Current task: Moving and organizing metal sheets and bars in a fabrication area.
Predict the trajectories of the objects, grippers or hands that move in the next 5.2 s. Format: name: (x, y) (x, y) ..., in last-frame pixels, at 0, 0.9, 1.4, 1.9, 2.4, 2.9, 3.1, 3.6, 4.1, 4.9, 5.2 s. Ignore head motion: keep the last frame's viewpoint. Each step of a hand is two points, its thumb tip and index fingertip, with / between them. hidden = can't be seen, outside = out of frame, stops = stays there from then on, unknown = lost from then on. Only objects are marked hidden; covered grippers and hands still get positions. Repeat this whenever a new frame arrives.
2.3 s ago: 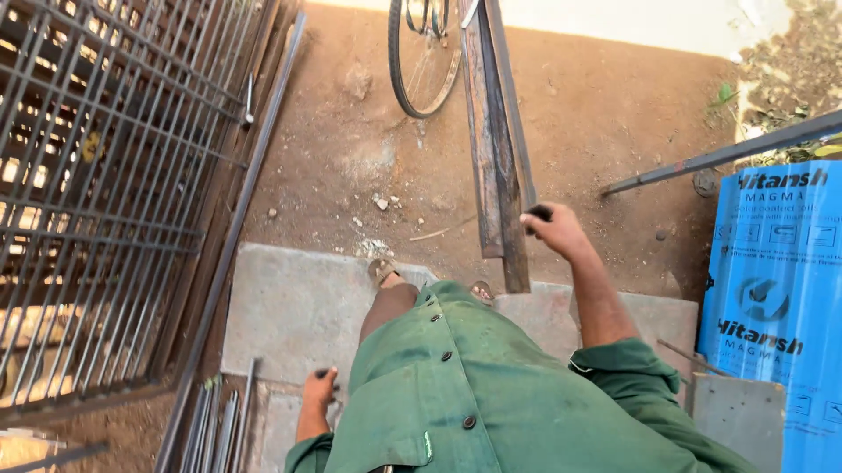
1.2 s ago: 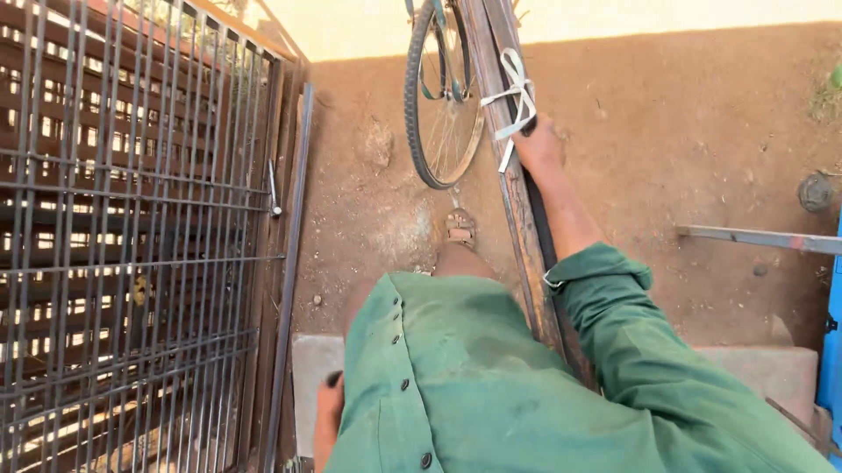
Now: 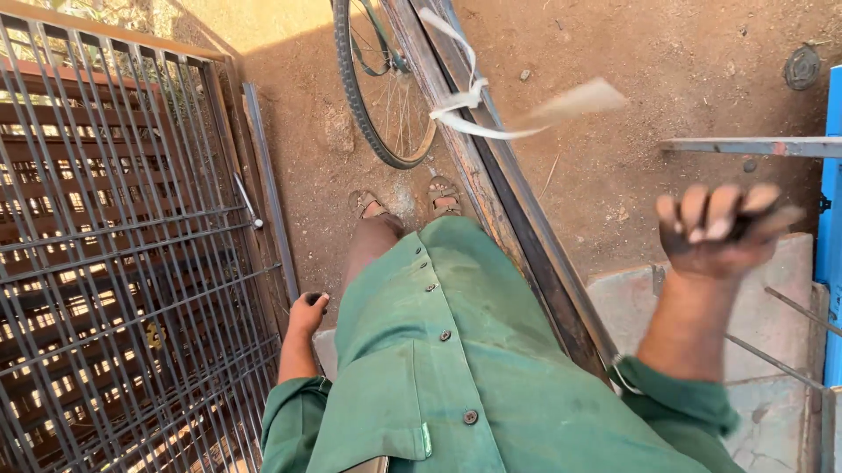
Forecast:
white tie strap: (476, 112) (479, 46) (616, 159) (628, 166) (628, 166) (628, 166) (628, 166) (628, 166) (628, 166) hidden hidden
thin rusty brown metal bar: (539, 223) (539, 223) (539, 223) (539, 223) (488, 124) (473, 146) outside stops
left hand: (327, 294)/(321, 294) (334, 312)/(330, 314) (342, 297)/(336, 299) (342, 273)/(335, 273) (345, 314)/(342, 316) (343, 299)/(342, 301) (338, 294)/(332, 294) (295, 246)/(289, 247) (264, 219)/(262, 224) (249, 187)/(252, 198) (189, 120)/(191, 127)
right hand: (758, 210)/(723, 207) (524, 57)/(537, 54) (630, 152)/(678, 138) (595, 210)/(602, 203) (578, 271)/(618, 243) (555, 258)/(592, 228) (548, 255)/(590, 226) outside outside outside outside

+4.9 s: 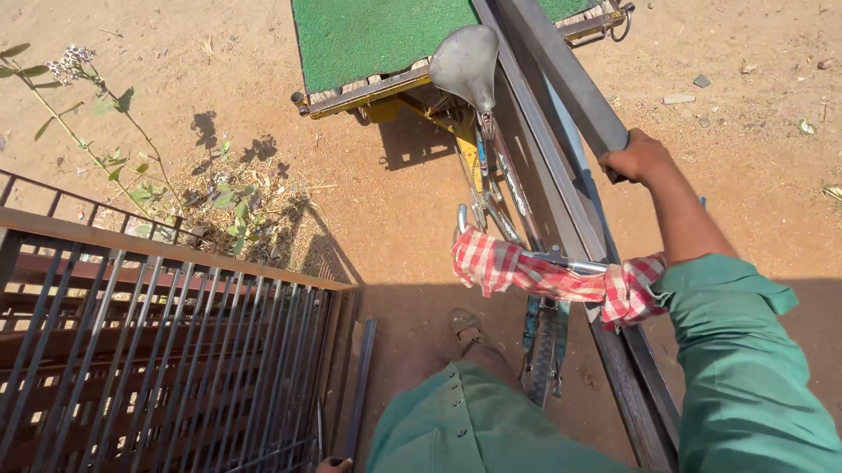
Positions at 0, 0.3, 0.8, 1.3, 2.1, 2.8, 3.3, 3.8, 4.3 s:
long grey square metal tube: (566, 71) (510, 24) (487, 66) (550, 162) (386, 313) (368, 403) (372, 410) outside outside
left hand: (351, 433)/(345, 439) (333, 366)/(326, 364) (385, 366)/(384, 366) (570, 228)/(573, 230) (367, 421)/(387, 414) (358, 430)/(315, 389) outside/(359, 468) outside outside
right hand: (605, 165)/(628, 153) (526, 97)/(554, 83) (489, 175)/(526, 154) (563, 322)/(581, 302) (437, 292)/(416, 278) outside/(361, 460) (429, 388)/(413, 355) (404, 290)/(353, 293) (359, 340)/(349, 349)

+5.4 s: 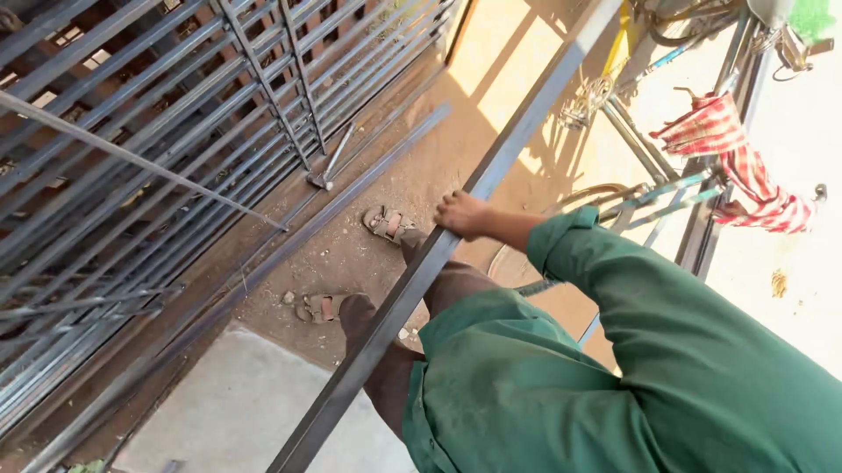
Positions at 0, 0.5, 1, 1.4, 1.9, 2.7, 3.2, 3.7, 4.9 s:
long grey square metal tube: (454, 229) (527, 303) (447, 237) (208, 272) (160, 194) (203, 218) outside stops
right hand: (464, 232)/(445, 220) (448, 344)/(438, 318) (425, 278)/(398, 256) (427, 226)/(416, 206) (424, 198)/(420, 181) (282, 312)/(293, 298) (330, 395)/(342, 379) outside outside

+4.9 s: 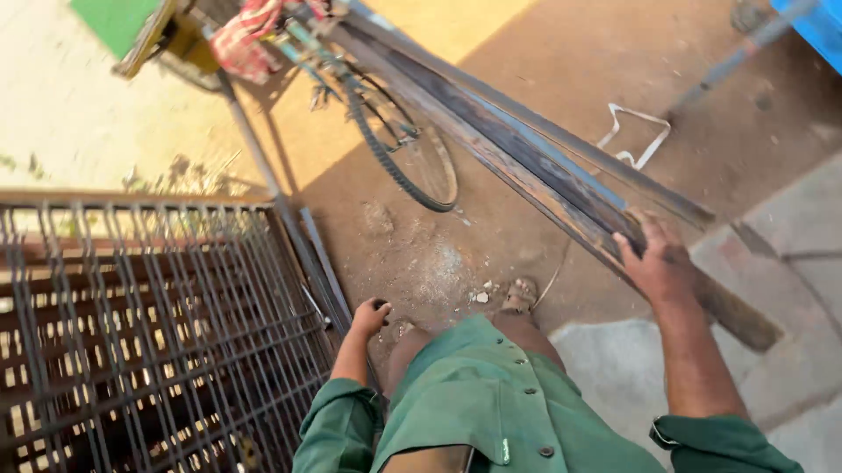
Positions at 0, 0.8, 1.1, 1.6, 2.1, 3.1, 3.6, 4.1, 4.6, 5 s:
thin rusty brown metal bar: (539, 121) (439, 70) (452, 84) (470, 136) stops
left hand: (386, 305)/(384, 305) (482, 398)/(482, 400) (526, 425)/(527, 426) (569, 407)/(564, 407) (552, 371)/(545, 372) (551, 341)/(549, 342) (549, 329)/(546, 332) (539, 342)/(532, 345) (546, 336)/(542, 338) (550, 334)/(548, 337)
right hand: (613, 237)/(626, 210) (526, 131)/(546, 109) (523, 137)/(535, 112) (645, 189)/(646, 187) (820, 251)/(812, 251) (748, 227)/(739, 219) (751, 244)/(747, 237) (712, 238)/(710, 232) (736, 252)/(733, 247) (737, 243)/(732, 239)

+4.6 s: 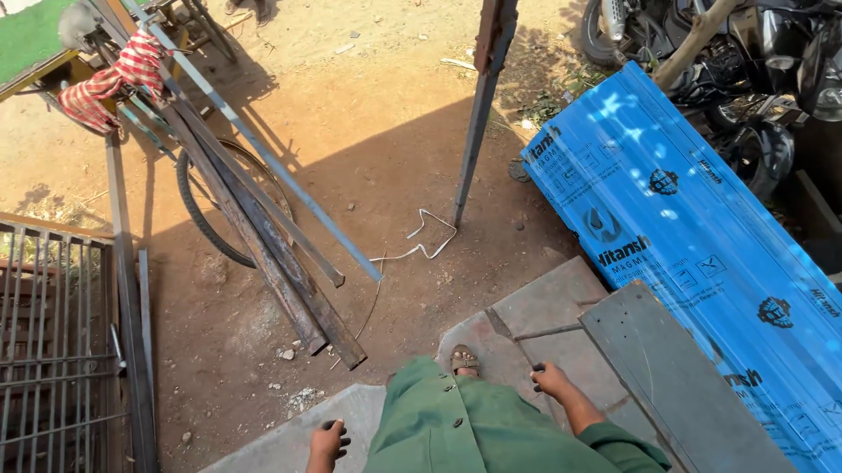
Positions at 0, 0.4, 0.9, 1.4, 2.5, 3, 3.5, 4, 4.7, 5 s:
left hand: (344, 415)/(344, 418) (349, 413)/(350, 418) (355, 414)/(357, 418) (356, 422)/(357, 422) stops
right hand: (529, 373)/(532, 368) (530, 364)/(532, 360) (541, 361)/(539, 354) (546, 363)/(543, 354) (536, 354)/(535, 346) (535, 354)/(534, 347) (536, 358)/(534, 350) (534, 354)/(532, 346) stops

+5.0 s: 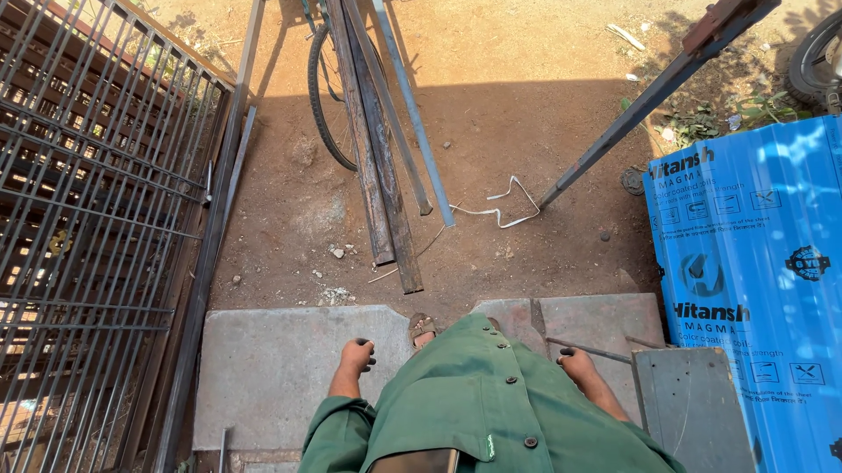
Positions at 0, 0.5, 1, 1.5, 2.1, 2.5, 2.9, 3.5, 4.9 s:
long blue flat metal bar: (414, 112) (414, 112) (414, 112) (414, 112) (414, 112) (469, 78) (472, 61) (484, 30) hidden
thin rusty brown metal bar: (388, 108) (388, 108) (388, 108) (388, 108) (388, 108) (388, 108) (388, 108) (388, 108) (477, 40)
left hand: (373, 341)/(373, 342) (371, 343)/(371, 345) (351, 349)/(351, 350) (322, 257)/(320, 260) (501, 110)/(471, 93) (518, 107)/(489, 87) (523, 103)/(498, 86) (513, 128)/(486, 109) (504, 137)/(479, 137)
right hand: (558, 360)/(560, 351) (552, 343)/(551, 337) (806, 244)/(791, 222) (610, 188)/(590, 189) (514, 164)/(519, 163) (490, 141)/(504, 129) (491, 122)/(495, 123) (502, 107)/(504, 112) unknown

